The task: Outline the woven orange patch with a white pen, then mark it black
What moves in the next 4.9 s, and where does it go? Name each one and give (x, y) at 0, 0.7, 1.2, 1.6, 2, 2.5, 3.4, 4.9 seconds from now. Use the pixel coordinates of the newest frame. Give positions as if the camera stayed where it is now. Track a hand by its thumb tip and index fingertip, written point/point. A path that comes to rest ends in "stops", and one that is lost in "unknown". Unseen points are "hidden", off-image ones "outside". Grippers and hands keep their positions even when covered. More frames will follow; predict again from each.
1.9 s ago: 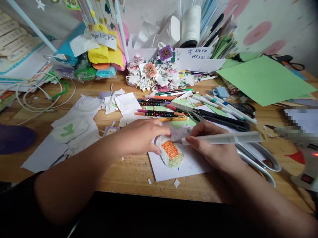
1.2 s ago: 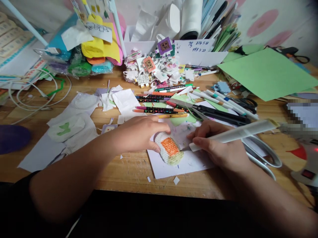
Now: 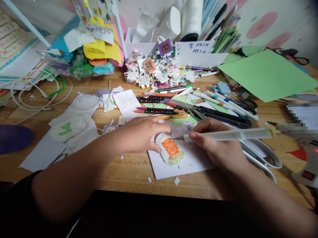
white marker pen: (228, 136) (228, 134) (230, 134) (231, 134) (230, 135) (235, 132) (232, 137) (232, 134)
left hand: (160, 150)/(169, 136) (160, 151)/(169, 135) (161, 150)/(170, 134) (161, 149)/(169, 134) (161, 149)/(170, 134) (159, 149)/(170, 135) (167, 165)/(170, 135) (166, 163)/(170, 133)
right hand: (189, 134)/(195, 136) (190, 134)/(197, 138) (191, 134)/(199, 139) (191, 134)/(202, 140) (191, 135)/(202, 140) (198, 134)/(208, 141) (194, 132)/(201, 136) (194, 130)/(203, 136)

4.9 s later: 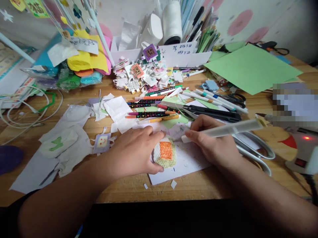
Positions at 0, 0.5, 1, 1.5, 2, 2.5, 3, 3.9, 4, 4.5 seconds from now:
white marker pen: (220, 132) (229, 128) (218, 132) hidden hidden outside outside outside (294, 159) (224, 130)
left hand: (161, 168)/(163, 136) (159, 167)/(164, 135) (152, 159)/(161, 132) (148, 158)/(160, 131) (147, 160)/(158, 129) (146, 162)/(157, 130) (149, 163)/(161, 130) (150, 161)/(163, 131) (150, 161)/(166, 132) (154, 166)/(163, 129)
right hand: (184, 131)/(193, 136) (189, 128)/(197, 133) (189, 132)/(200, 134) (270, 171)/(275, 162) outside outside outside unknown

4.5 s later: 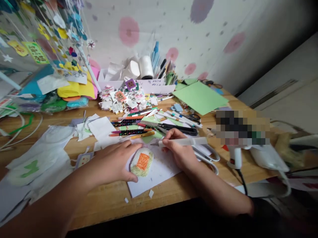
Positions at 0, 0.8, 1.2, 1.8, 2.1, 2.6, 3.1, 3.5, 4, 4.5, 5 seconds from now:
left hand: (136, 179)/(144, 144) (135, 177)/(144, 148) (134, 175)/(144, 148) (137, 179)/(145, 150) (138, 180)/(145, 150) (138, 180)/(145, 150) (135, 174)/(142, 145) (143, 175)/(137, 155) (141, 172)/(137, 157) stops
right hand: (163, 140)/(168, 141) (158, 145)/(165, 148) (159, 145)/(166, 148) (158, 146)/(165, 150) (158, 146)/(165, 151) (157, 146)/(164, 150) (162, 143)/(169, 148) (156, 147)/(164, 150) stops

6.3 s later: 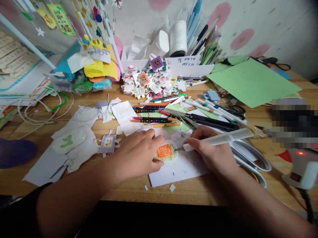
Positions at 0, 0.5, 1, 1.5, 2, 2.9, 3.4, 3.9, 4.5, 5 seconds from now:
white marker pen: (218, 140) (218, 140) (218, 141) (220, 142) (226, 144) (223, 144) (223, 144) (224, 144) (220, 151) (223, 148)
left hand: (161, 161)/(158, 148) (161, 161)/(157, 148) (160, 161)/(157, 148) (160, 161)/(158, 147) (158, 173)/(170, 139) (159, 175)/(168, 142) (156, 170)/(170, 144) stops
right hand: (186, 137)/(194, 144) (187, 137)/(195, 143) (188, 136)/(195, 143) (190, 139)/(198, 145) (192, 139)/(199, 145) (188, 140)/(196, 146) (190, 140)/(198, 146) (190, 142)/(199, 148) (188, 146)/(198, 152) (190, 144)/(199, 150)

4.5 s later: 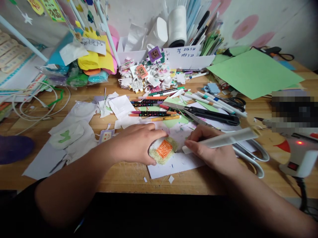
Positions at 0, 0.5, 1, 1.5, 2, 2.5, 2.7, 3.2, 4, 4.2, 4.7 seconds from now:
white marker pen: (219, 141) (222, 139) (225, 136) (224, 135) (236, 130) (232, 131) (232, 132) (226, 137) (230, 134) (221, 139) (216, 138)
left hand: (155, 163)/(168, 136) (155, 163)/(168, 137) (155, 163)/(168, 137) (154, 163)/(167, 137) (151, 151)/(166, 124) (158, 161)/(158, 138) (152, 154)/(166, 139) (157, 163)/(149, 136) (163, 164)/(162, 133) (163, 166)/(162, 131) (162, 161)/(161, 134)
right hand: (186, 138)/(196, 144) (188, 136)/(198, 142) (189, 133)/(198, 140) (188, 132)/(197, 139) (203, 122)/(211, 131) (198, 123)/(204, 124) (199, 124)/(204, 128) (191, 133)/(197, 133) (194, 130)/(201, 133) (187, 134)/(195, 138) (183, 136)/(191, 139)

